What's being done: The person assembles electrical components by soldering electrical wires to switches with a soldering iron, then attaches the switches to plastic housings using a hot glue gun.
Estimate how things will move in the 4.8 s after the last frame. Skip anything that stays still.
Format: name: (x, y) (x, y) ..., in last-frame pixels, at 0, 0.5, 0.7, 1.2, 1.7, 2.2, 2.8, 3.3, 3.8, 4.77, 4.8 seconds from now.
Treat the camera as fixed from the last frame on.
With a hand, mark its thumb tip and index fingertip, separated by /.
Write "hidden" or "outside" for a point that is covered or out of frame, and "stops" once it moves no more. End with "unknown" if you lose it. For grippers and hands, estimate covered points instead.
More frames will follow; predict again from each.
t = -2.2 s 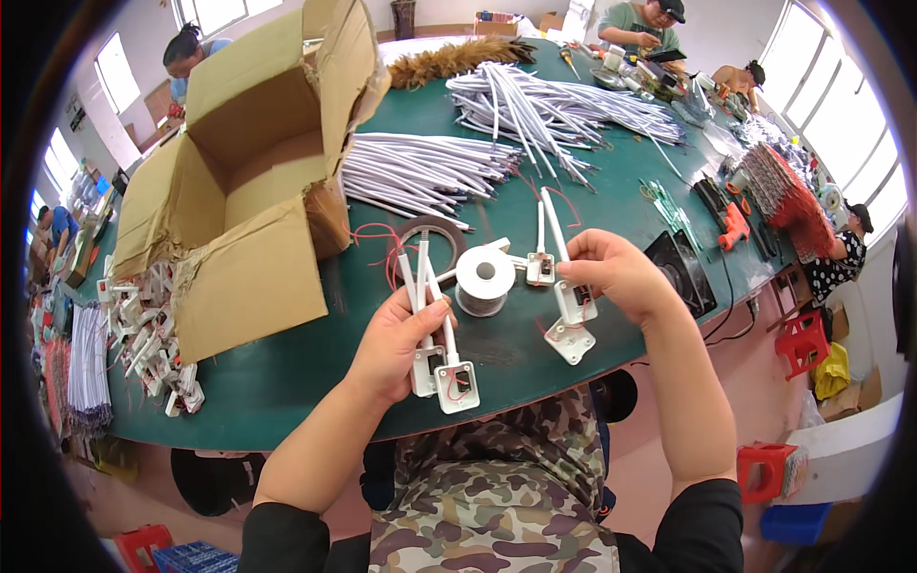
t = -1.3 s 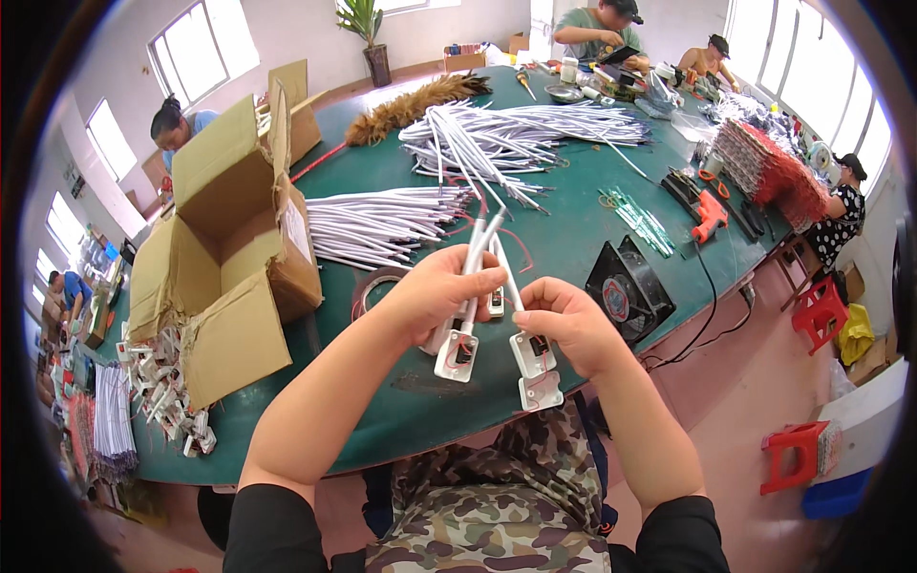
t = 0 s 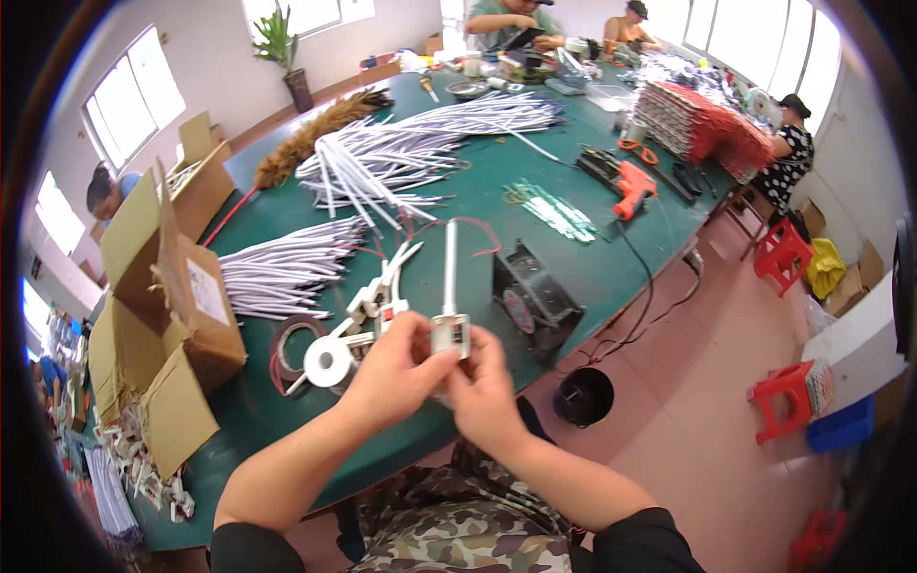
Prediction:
orange soldering gun: (632, 185) (632, 185) (636, 183) (702, 152) (606, 421) (554, 422) (552, 419) (549, 420) (529, 387) (491, 324) (492, 326)
white switch housing with tube: (450, 334) (432, 375) (432, 370) (431, 377) (435, 379) (436, 380) (435, 379) (435, 380) (435, 380) (446, 324) (446, 324)
left hand: (449, 357)/(432, 338) (425, 387)/(410, 367) (421, 397)/(402, 372) (418, 404)/(421, 377) (421, 390)/(421, 383) (428, 394)/(418, 392) (424, 393)/(418, 391) (422, 387)/(417, 389) (424, 387)/(417, 389) (291, 310)/(298, 321) (286, 304)/(293, 313)
right hand: (443, 359)/(457, 327) (650, 192)/(649, 200) (634, 181)/(644, 197) (689, 182)/(697, 175) (598, 470)/(598, 421) (548, 464)/(545, 429) stops

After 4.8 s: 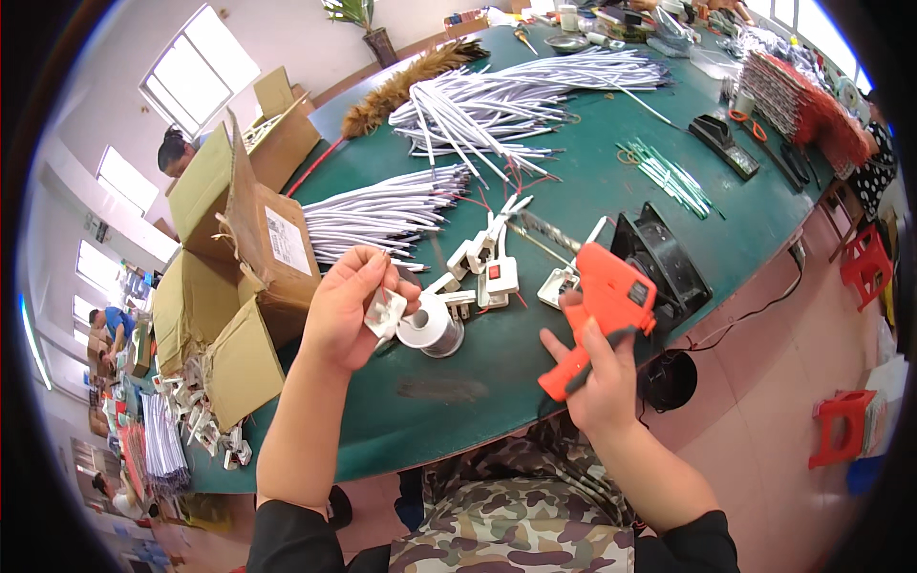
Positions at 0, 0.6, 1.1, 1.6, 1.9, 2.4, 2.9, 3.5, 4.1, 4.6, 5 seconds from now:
orange soldering gun: (608, 297) (665, 376) (689, 382) (684, 384) (687, 383) (663, 373) (501, 392) (482, 402) (490, 399) (479, 400) (558, 430)
white switch housing with tube: (461, 259) (461, 259) (452, 260) (445, 247) (442, 237) (413, 326) (421, 425) (406, 438) stops
left hand: (375, 254)/(383, 265) (476, 247)/(460, 231) (462, 258)/(454, 235) (440, 236)/(434, 221) (428, 231)/(426, 221) (385, 327)/(378, 322) (410, 439)/(400, 437) (417, 445)/(407, 437) (406, 445)/(395, 434) (417, 444)/(408, 435) (411, 439)/(406, 433)
right hand: (588, 326)/(599, 290) (634, 432)/(636, 375) (659, 435)/(658, 379) (654, 435)/(648, 381) (657, 434)/(650, 383) (656, 425)/(615, 400) (446, 443)/(463, 400) (439, 442)/(444, 424) (446, 438)/(455, 418) (437, 439)/(443, 422) (533, 485)/(547, 417)

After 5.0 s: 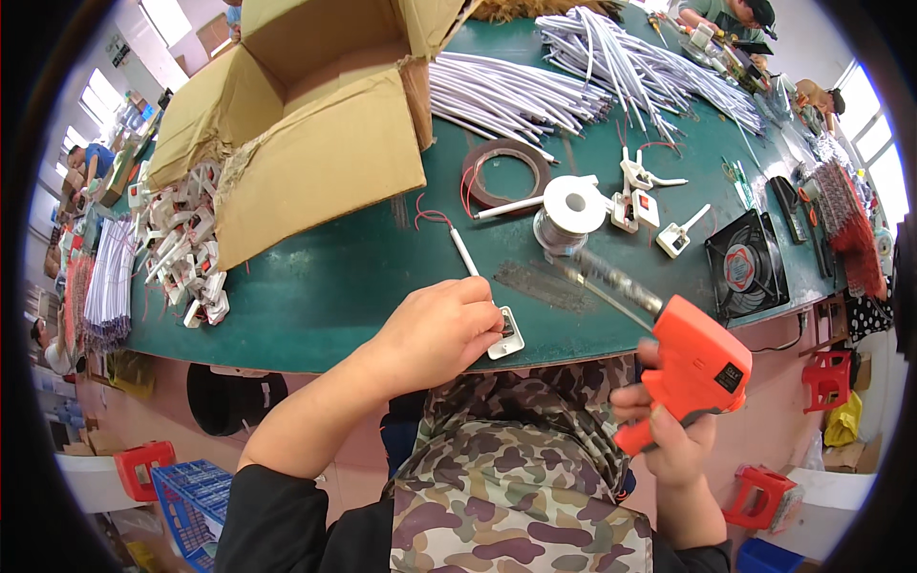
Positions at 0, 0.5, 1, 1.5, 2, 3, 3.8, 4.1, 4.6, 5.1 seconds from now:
orange soldering gun: (692, 358) (655, 380) (654, 377) (659, 375) (680, 368) (623, 304) (673, 348) (705, 365) (679, 416) (658, 430)
left hand: (491, 337)/(489, 328) (493, 337)/(490, 332) (490, 337)/(489, 330) (492, 339)/(489, 332) (478, 349)/(485, 332) (538, 374)/(541, 372) (468, 340)/(472, 333) (481, 347)/(494, 333) stops
right hand: (664, 408)/(667, 347) (646, 435)/(643, 381) (648, 431)/(644, 375) (653, 434)/(648, 371) (667, 424)/(664, 363) (552, 373)/(571, 317) (613, 407)/(624, 359) (660, 428)/(672, 360) (645, 469)/(654, 415) (631, 475)/(634, 434)

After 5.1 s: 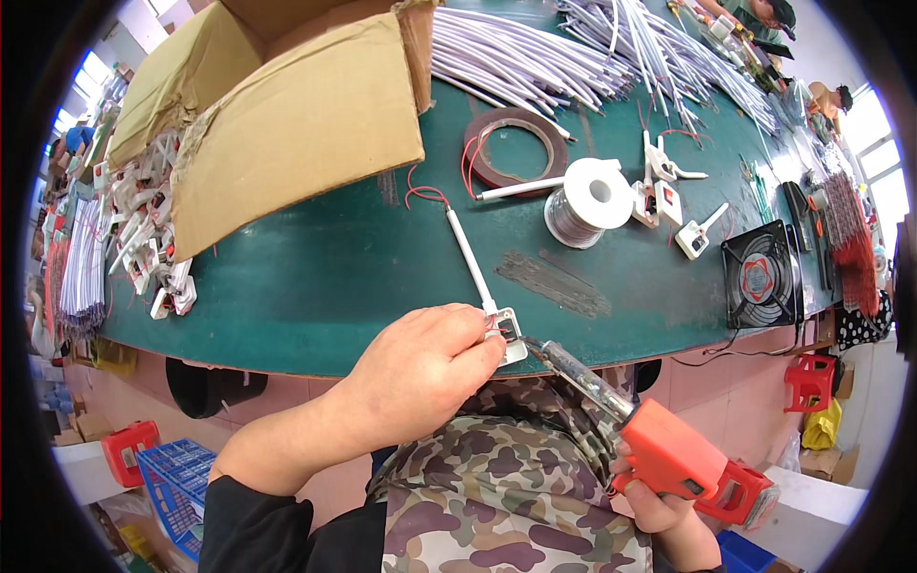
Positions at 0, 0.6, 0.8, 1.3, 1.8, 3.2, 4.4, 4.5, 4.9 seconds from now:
orange soldering gun: (662, 444) (643, 448) (643, 450) (643, 450) (645, 451) (707, 414) (686, 397) (688, 395) (712, 396)
white switch housing with tube: (504, 335) (503, 335) (503, 335) (504, 336) (503, 336) (502, 337) (500, 337) (500, 337) (478, 341)
left hand: (479, 359)/(497, 343) (475, 360)/(490, 347) (474, 361)/(490, 348) (474, 361)/(489, 348) (475, 359)/(487, 347) (469, 357)/(490, 343) (474, 332)/(468, 308) (471, 313)/(469, 276) (490, 283)/(477, 265)
right hand: (630, 489)/(637, 447) (606, 484)/(609, 464) (607, 487)/(610, 467) (612, 482)/(611, 456) (613, 484)/(611, 458) (676, 465)/(667, 404) (660, 449)/(653, 383) (661, 447)/(652, 383) (683, 446)/(680, 385)

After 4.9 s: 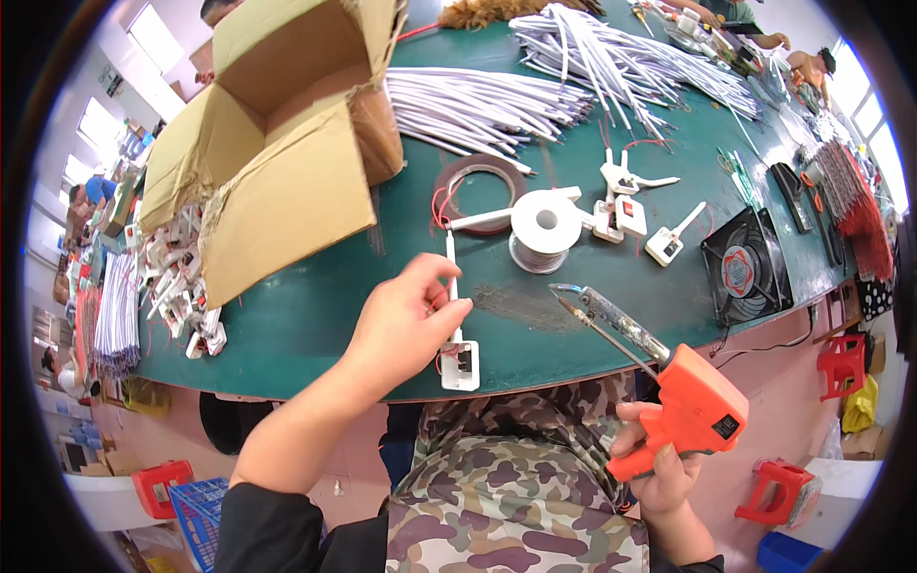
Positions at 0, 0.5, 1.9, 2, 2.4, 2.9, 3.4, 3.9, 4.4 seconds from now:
orange soldering gun: (692, 398) (724, 399) (704, 404) (701, 405) (670, 404) (639, 414) (633, 412) (640, 419) (644, 421)
white switch housing with tube: (460, 364) (509, 313) (531, 277) stops
left hand: (467, 313)/(456, 299) (503, 276)/(489, 262) (496, 299)/(500, 289) (502, 301)/(505, 292) (514, 309)/(521, 301) stops
right hand: (663, 450)/(660, 390) (700, 446)/(693, 394) (679, 452)/(678, 395) (674, 453)/(674, 395) (645, 453)/(647, 401) (609, 452)/(611, 427) (607, 445)/(635, 395) (610, 455)/(624, 416) (612, 459)/(621, 421)

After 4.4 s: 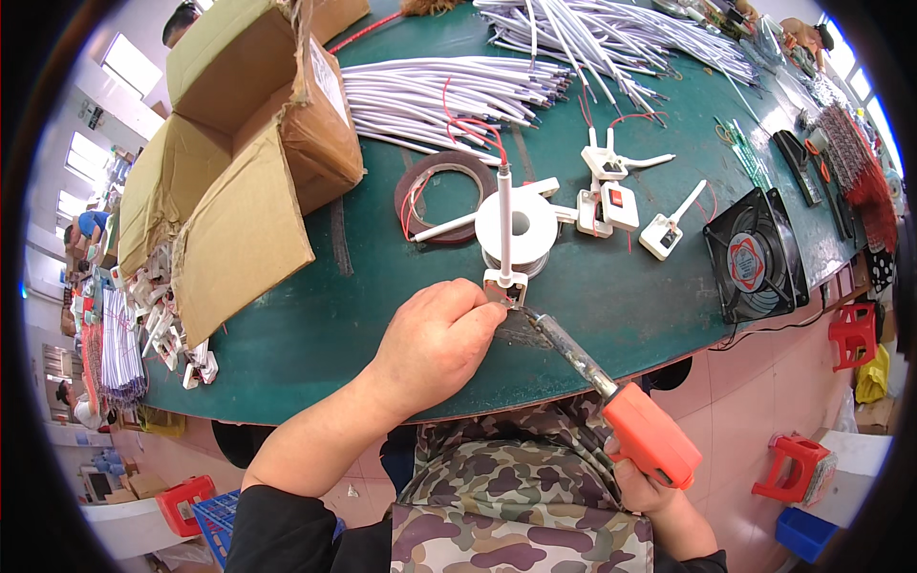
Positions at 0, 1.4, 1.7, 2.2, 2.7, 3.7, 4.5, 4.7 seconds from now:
orange soldering gun: (643, 428) (705, 349) (636, 325) (709, 259) (718, 257) (715, 284) (635, 341) (624, 351)
white switch housing with tube: (506, 289) (503, 311) (513, 306) (473, 319) (471, 341) (487, 360) (523, 376) (522, 378)
left hand: (492, 321)/(499, 315) (407, 263)/(413, 263) (366, 278)/(382, 282) (372, 309)/(374, 303) (378, 284)/(383, 288) (390, 311)/(401, 313) (536, 398)/(535, 374) (531, 402)/(530, 390)
right hand: (610, 468)/(619, 429) (669, 402)/(656, 357) (549, 392)/(582, 331) (616, 319)/(644, 278) (620, 309)/(645, 278) (618, 337)/(652, 294) (575, 371)/(635, 326) (568, 376)/(628, 334)

